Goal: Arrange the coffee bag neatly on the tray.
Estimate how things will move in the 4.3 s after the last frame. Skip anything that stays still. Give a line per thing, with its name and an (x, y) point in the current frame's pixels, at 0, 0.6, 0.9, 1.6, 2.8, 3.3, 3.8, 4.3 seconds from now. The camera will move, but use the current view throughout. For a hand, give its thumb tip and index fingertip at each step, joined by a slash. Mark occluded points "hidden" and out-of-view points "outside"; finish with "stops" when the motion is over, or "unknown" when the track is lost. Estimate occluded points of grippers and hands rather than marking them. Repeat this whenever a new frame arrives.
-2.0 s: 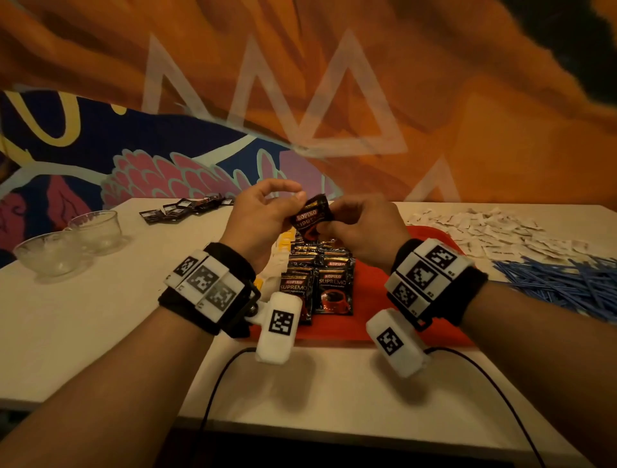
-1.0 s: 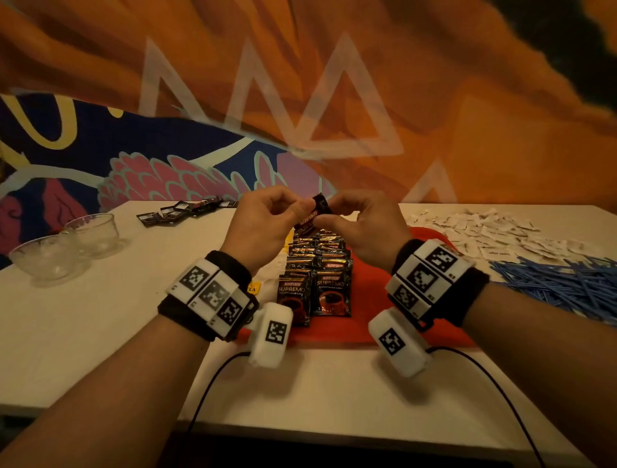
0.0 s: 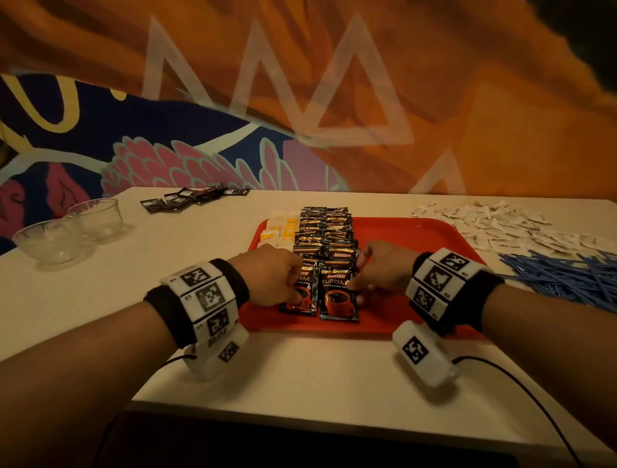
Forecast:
bunch of black coffee sachets: (190, 198) (190, 198) (190, 198) (190, 198) (217, 180) (146, 232) (83, 256) (91, 258)
left hand: (303, 299)/(292, 287) (307, 297)/(294, 285) (304, 283)/(289, 273) (223, 205)/(205, 192) (230, 221)/(228, 208) (208, 282)/(220, 257) (181, 278)/(177, 242) (177, 281)/(178, 261)
right hand: (350, 287)/(356, 273) (349, 275)/(358, 264) (354, 269)/(359, 254) (264, 206)/(276, 210) (259, 199)/(267, 209) (221, 243)/(229, 240) (215, 276)/(219, 263) (196, 279)/(198, 259)

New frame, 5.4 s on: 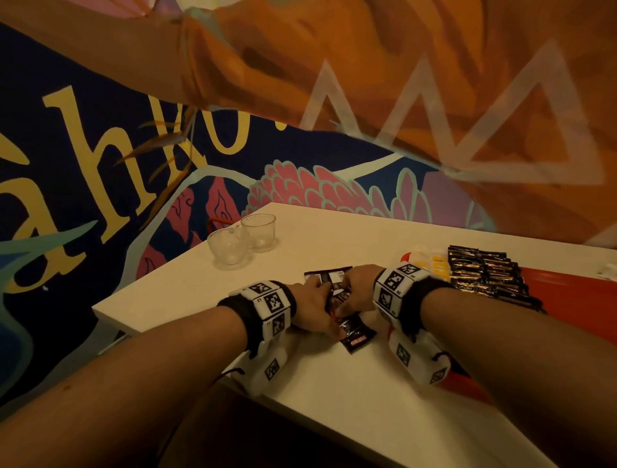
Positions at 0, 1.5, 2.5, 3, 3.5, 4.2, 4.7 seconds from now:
bunch of black coffee sachets: (335, 297) (320, 318) (344, 262) (357, 259) (362, 255) (363, 263) (354, 257)
black coffee sachet with red cup print: (355, 333) (355, 333) (368, 291) (364, 324) stops
left hand: (345, 334)/(331, 290) (316, 331)/(311, 304) (328, 262)/(338, 245) (345, 266)/(356, 248) (349, 251)/(342, 234) (352, 225)/(352, 198) (337, 219)/(346, 210)
right hand: (333, 316)/(346, 298) (316, 319)/(336, 310) (339, 257)/(344, 245) (345, 255)/(358, 237) (359, 249)/(367, 226) (369, 267)/(359, 256) (365, 238)/(346, 241)

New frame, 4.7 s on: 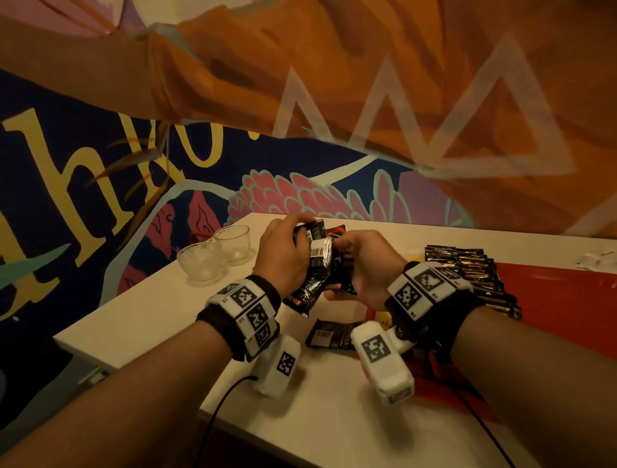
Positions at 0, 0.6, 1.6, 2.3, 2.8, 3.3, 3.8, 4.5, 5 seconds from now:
bunch of black coffee sachets: (321, 265) (339, 250) (421, 243) (462, 224) (455, 233) (442, 241) (447, 243) (454, 263) (462, 273)
black coffee sachet with red cup print: (331, 335) (331, 335) (324, 341) (443, 200) hidden hidden hidden hidden hidden
left hand: (302, 227)/(312, 217) (303, 228)/(311, 236) (323, 337)/(322, 317) (439, 200)/(448, 202) (469, 221)/(476, 219) (454, 230)/(462, 224) (454, 233)/(478, 227) (469, 249)/(486, 238) (476, 258)/(498, 246)
right hand: (329, 245)/(310, 250) (336, 243)/(341, 226) (420, 236)/(422, 220) (472, 214)/(475, 195) (469, 244)/(459, 212) (474, 217)/(478, 202) (475, 225)/(494, 213) (461, 330)/(439, 238) (457, 338)/(426, 234)

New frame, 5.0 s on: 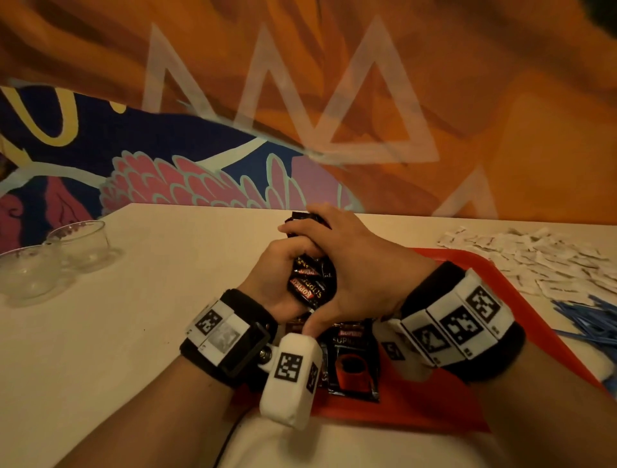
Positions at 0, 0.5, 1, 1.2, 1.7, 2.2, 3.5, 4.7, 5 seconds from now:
bunch of black coffee sachets: (310, 267) (307, 251) (305, 247) (310, 243) (312, 253) (315, 246) (321, 243) (311, 257) (310, 255)
left hand: (326, 249)/(343, 236) (297, 200)/(339, 210) (280, 195)/(334, 206) (316, 218)/(338, 214) (294, 200)/(346, 211) (301, 210)/(339, 217) (297, 206)/(339, 210) (275, 193)/(341, 207) (330, 238)/(350, 229)
right hand: (302, 339)/(277, 226) (291, 297)/(291, 204) (295, 314)/(315, 237) (293, 296)/(316, 224) (294, 319)/(291, 201) (291, 300)/(316, 233) (317, 280)/(302, 203) (309, 317)/(286, 203) (304, 315)/(290, 197)

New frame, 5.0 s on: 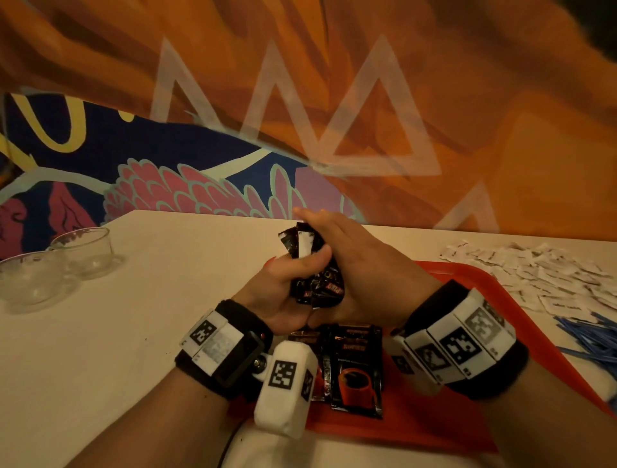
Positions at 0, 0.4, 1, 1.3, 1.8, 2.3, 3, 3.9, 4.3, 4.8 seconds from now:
bunch of black coffee sachets: (315, 268) (314, 259) (320, 261) (320, 254) (328, 255) (329, 261) (310, 251) (286, 236) stops
black coffee sachet with red cup print: hidden hidden hidden hidden hidden hidden (329, 236) (337, 228) (332, 242) (326, 249)
left hand: (336, 253)/(356, 243) (313, 217)/(352, 223) (296, 212)/(346, 226) (326, 226)/(356, 233) (321, 220)/(355, 226) (327, 231)/(363, 235) (324, 247)/(345, 243) (310, 226)/(315, 210) (309, 225)/(310, 209) (317, 225)/(314, 216)
right hand: (308, 328)/(296, 210) (301, 327)/(297, 199) (307, 317)/(302, 206) (302, 309)/(302, 199) (311, 298)/(298, 213) (314, 307)/(294, 213) (319, 264)/(334, 183) (354, 217)/(333, 223) (341, 275)/(337, 265) (331, 251)/(337, 247)

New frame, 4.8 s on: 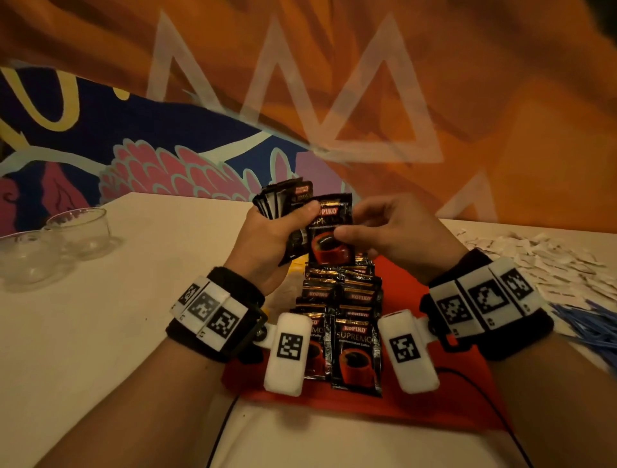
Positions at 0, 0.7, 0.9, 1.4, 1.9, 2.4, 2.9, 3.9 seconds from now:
bunch of black coffee sachets: (287, 215) (241, 214) (245, 216) (273, 224) (291, 251) (278, 237) (275, 240) (250, 280)
black coffee sachet with red cup print: (331, 230) (304, 344) (308, 355) stops
black coffee sachet with red cup print: hidden hidden hidden hidden (325, 230) (317, 264) (325, 261) (361, 357)
left hand: (321, 206)/(317, 198) (259, 195)/(261, 200) (264, 199)/(264, 203) (287, 200)/(296, 205) (323, 242)/(332, 231) (321, 219)/(318, 219) (319, 236)/(312, 229) (276, 253)/(277, 260)
right hand: (335, 233)/(341, 229) (311, 317)/(317, 308) (308, 328)/(319, 320) (319, 310)/(334, 303) (319, 258)/(339, 252) (315, 280)/(318, 244) (325, 286)/(328, 275) (374, 363)/(376, 353)

